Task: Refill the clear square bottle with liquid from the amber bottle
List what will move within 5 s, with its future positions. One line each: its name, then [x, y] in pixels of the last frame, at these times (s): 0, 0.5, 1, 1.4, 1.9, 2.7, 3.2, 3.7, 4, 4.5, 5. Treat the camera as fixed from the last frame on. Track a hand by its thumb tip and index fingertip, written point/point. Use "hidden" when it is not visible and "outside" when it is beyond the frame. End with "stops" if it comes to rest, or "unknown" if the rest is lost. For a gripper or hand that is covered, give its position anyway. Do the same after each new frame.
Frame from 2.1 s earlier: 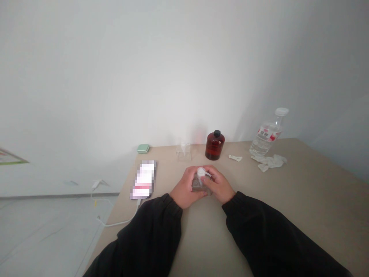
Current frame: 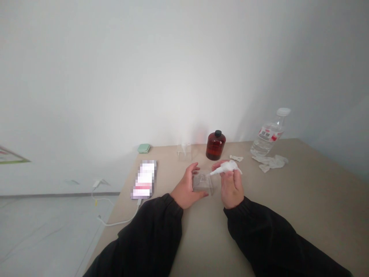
clear square bottle: [202, 183] [201, 183] [201, 181] [202, 181] [201, 182] [201, 182] [203, 184] [203, 183] [200, 180] [196, 176] [197, 176]
white pump dispenser top: hidden [225, 163] [228, 160] [222, 163] [239, 166] [236, 167] [235, 166] hidden hidden hidden hidden
amber bottle: [216, 147] [216, 147] [216, 147] [216, 147] [216, 147] [216, 147] [216, 147] [214, 147] [216, 149] [223, 179] [223, 178]
black screw cap: [219, 133] [219, 133] [219, 133] [219, 133] [219, 133] [219, 133] [219, 133] [218, 133] [218, 136] [226, 163] [228, 162]
left hand: [207, 195]/[197, 163] [206, 194]/[195, 163] [206, 194]/[196, 164] [206, 194]/[196, 165] [206, 193]/[198, 166] [206, 193]/[198, 167] [206, 195]/[201, 167] [205, 196]/[200, 167] [203, 190]/[196, 165] [199, 184]/[191, 162] [200, 185]/[192, 163]

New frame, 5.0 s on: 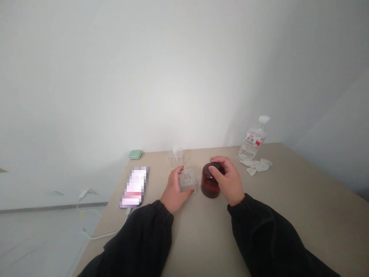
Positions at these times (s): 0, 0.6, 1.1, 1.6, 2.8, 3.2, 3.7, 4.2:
right hand: [211, 167]/[213, 162] [215, 165]/[210, 163] [220, 165]/[218, 159] stops

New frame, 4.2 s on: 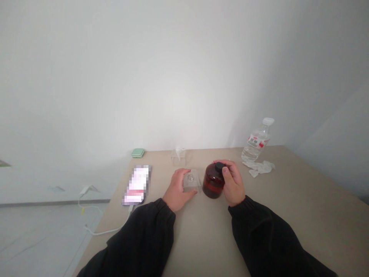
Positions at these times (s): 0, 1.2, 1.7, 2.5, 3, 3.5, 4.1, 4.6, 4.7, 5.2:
black screw cap: [219, 166] [219, 166] [219, 166] [219, 166] [223, 165] [225, 164] [225, 162] [225, 161] [224, 161] [224, 164]
right hand: [223, 166]/[218, 163] [223, 166]/[218, 161] [224, 166]/[217, 163] [222, 167]/[217, 163] [225, 167]/[220, 162] [229, 165]/[224, 162] [227, 162]/[225, 161] [224, 161]/[225, 158] [222, 162]/[224, 158] [221, 169]/[221, 163]

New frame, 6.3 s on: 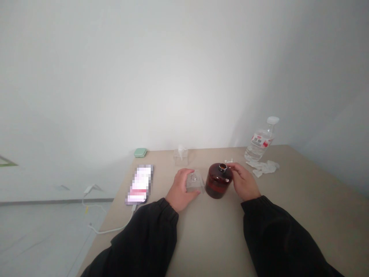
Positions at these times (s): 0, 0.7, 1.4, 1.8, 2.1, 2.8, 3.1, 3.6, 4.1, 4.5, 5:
right hand: [229, 168]/[223, 167] [224, 175]/[222, 159] [224, 172]/[219, 163] [224, 172]/[220, 162] [224, 172]/[219, 162] stops

